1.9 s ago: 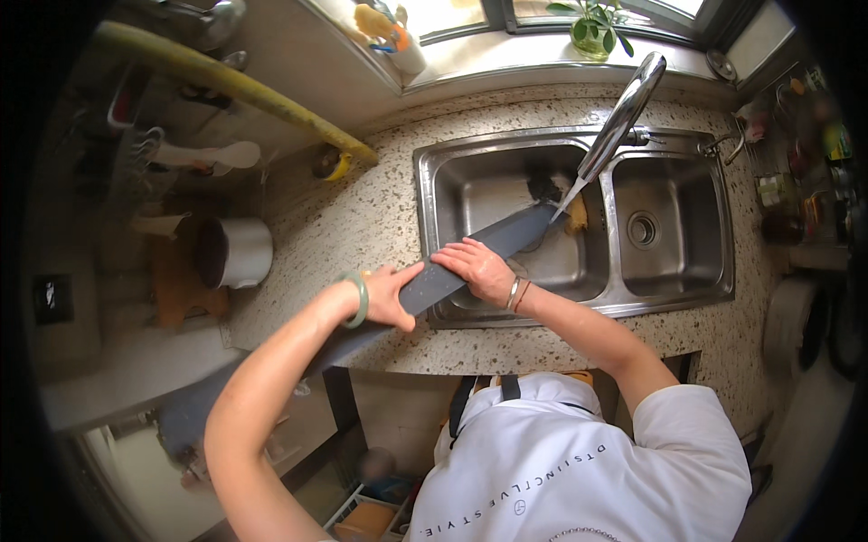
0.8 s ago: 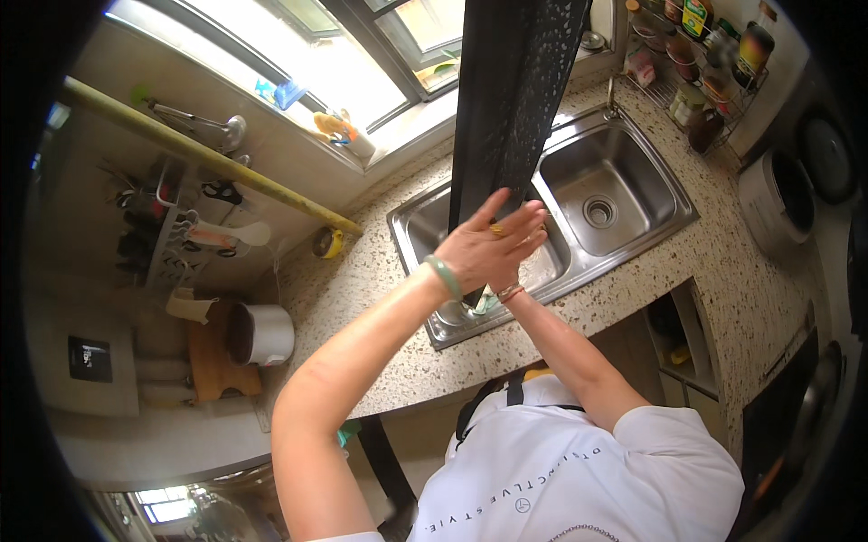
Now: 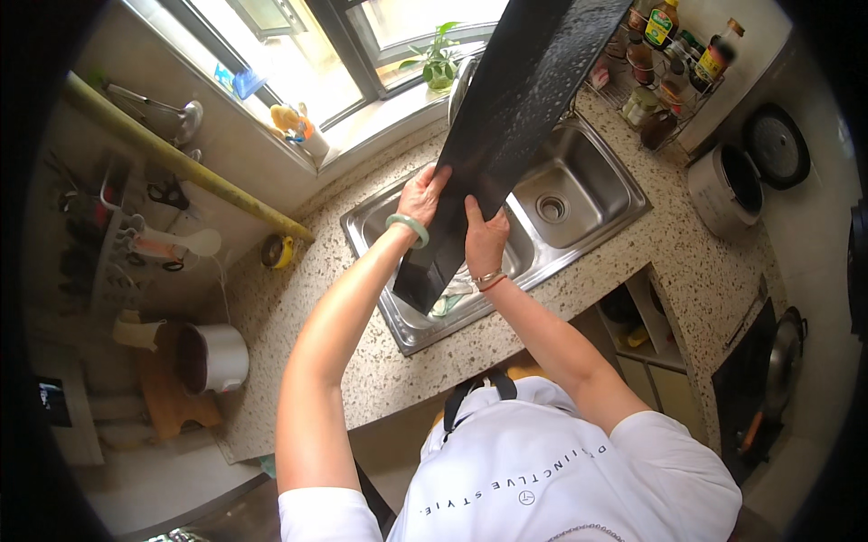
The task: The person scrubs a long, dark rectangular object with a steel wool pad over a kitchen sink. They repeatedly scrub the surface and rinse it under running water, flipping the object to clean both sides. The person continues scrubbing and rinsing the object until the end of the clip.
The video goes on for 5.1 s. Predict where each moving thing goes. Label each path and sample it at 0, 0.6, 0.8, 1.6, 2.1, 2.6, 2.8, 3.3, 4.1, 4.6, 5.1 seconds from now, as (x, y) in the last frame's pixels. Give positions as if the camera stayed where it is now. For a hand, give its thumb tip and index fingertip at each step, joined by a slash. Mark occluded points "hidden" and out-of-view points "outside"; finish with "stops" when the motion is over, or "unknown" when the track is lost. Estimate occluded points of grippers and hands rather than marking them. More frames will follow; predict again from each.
long dark rectangular tray: (505, 135) (491, 182) (444, 229) (350, 325) (367, 317) (368, 304) (366, 312) (363, 314) (359, 336) (365, 316) (373, 310)
left hand: (448, 171)/(455, 167) (421, 193)/(410, 196) (371, 230)/(361, 237) (313, 329)/(301, 341) (337, 311)/(323, 324) (332, 300)/(316, 313) (321, 317)/(306, 330) (313, 332)/(299, 343) (311, 348)/(299, 358) (326, 323)/(313, 334) (383, 287)/(371, 288)
right hand: (470, 195)/(477, 188) (494, 184)/(485, 207) (440, 229)/(424, 254) (363, 315)/(356, 317) (410, 285)/(401, 299) (477, 226)/(477, 210) (476, 232)/(472, 219) (466, 233)/(468, 210) (456, 229)/(464, 225) (473, 216)/(481, 212) (463, 234)/(464, 226)

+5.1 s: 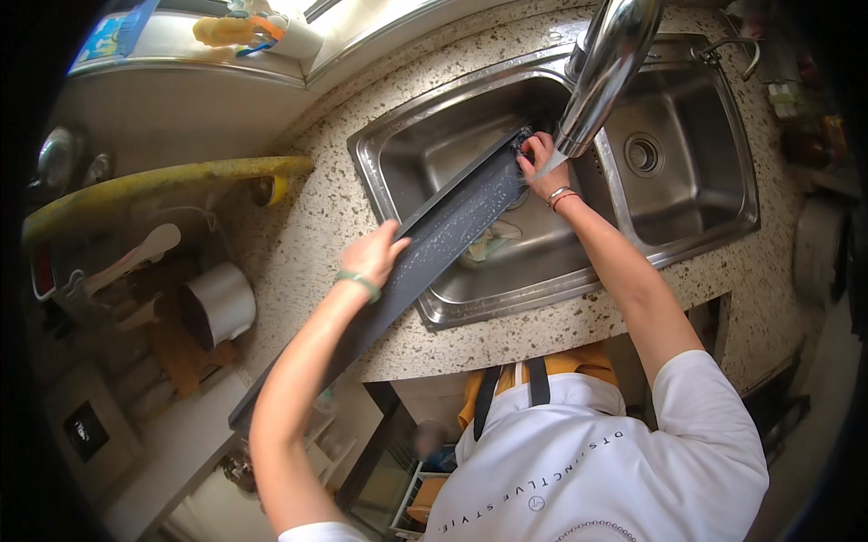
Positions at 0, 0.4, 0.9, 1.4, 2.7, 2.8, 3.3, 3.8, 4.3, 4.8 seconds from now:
long dark rectangular tray: (393, 271) (417, 277) (437, 302) (443, 313) (429, 325) (428, 327) (427, 325) (431, 322) (446, 313) (448, 307)
steel wool pad: (523, 142) (452, 215) (434, 261) (448, 259) (463, 256) (446, 280) (505, 202) (440, 263) (447, 255) (516, 140)
left hand: (407, 240)/(392, 237) (452, 202)/(449, 184) (459, 215)/(483, 184) (456, 266)/(454, 230) (452, 356)/(407, 309) (450, 358)/(406, 311) (470, 324)/(429, 273) (476, 313)/(431, 264) (498, 289)/(452, 237) (504, 278)/(460, 224)
right hand: (522, 159)/(526, 150) (464, 235)/(455, 219) (449, 272)/(444, 255) (474, 253)/(464, 245) (487, 238)/(476, 241) (475, 271)/(462, 272) (528, 194)/(516, 189) (476, 254)/(458, 233) (480, 269)/(460, 251) (533, 160)/(520, 143)

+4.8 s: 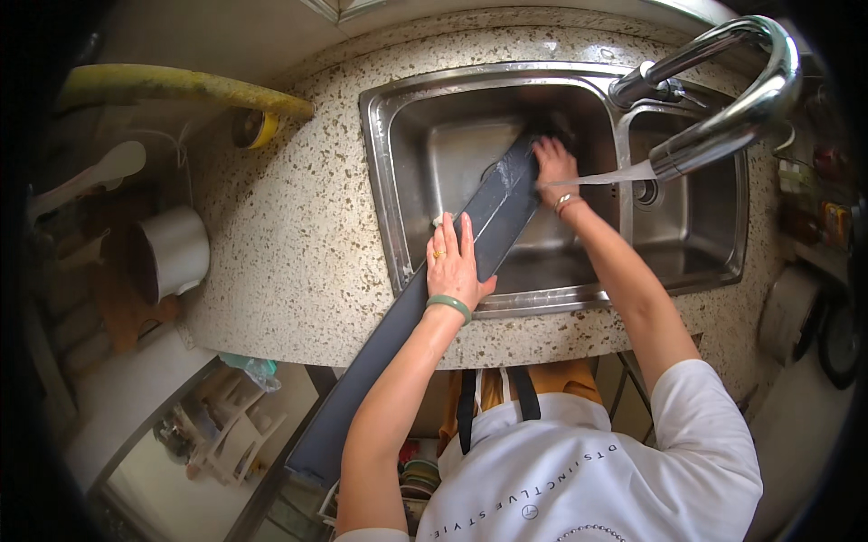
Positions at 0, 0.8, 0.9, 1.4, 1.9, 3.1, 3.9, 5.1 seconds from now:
long dark rectangular tray: (427, 298) (413, 320) (411, 322) (406, 328) (410, 324) (423, 303) hidden (424, 303)
steel wool pad: (540, 141) (411, 302) (406, 319) (440, 268) (463, 232) (448, 251) (478, 244) (539, 142)
left hand: (490, 278)/(460, 212) (436, 355)/(388, 294) (433, 355)/(384, 295) (418, 372)/(381, 315) (413, 373)/(384, 316) (434, 354)/(425, 287) unknown
right hand: (541, 166)/(532, 145) (434, 307)/(413, 292) (417, 328)/(397, 317) (444, 266)/(442, 257) (465, 238)/(458, 227) (465, 264)/(447, 248) (507, 258)/(474, 247) (555, 142)/(542, 143)

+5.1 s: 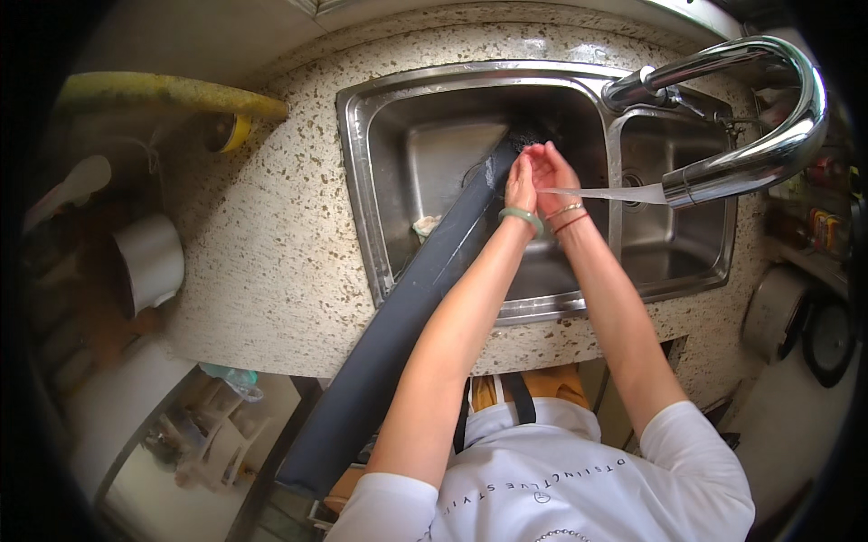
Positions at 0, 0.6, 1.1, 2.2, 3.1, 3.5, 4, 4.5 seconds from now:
long dark rectangular tray: (407, 305) (407, 305) (407, 305) (400, 323) (394, 326) (396, 313) (406, 302) (402, 297)
steel wool pad: (525, 141) (525, 141) (529, 142) (438, 249) (423, 265) (402, 288) (522, 148) (516, 155)
left hand: (521, 154)/(527, 150) (537, 185)/(529, 161) (505, 255)/(485, 204) (413, 350)/(372, 291) (362, 313)/(370, 305) (359, 307)/(362, 298) (393, 302)/(386, 273) (483, 274)/(472, 227)
right hand: (544, 144)/(530, 145) (539, 168)/(514, 162) (520, 156)/(521, 134) (445, 259)/(434, 244) (429, 285)/(417, 265) (423, 302)/(403, 291) (511, 159)/(518, 138) (508, 180)/(508, 155)

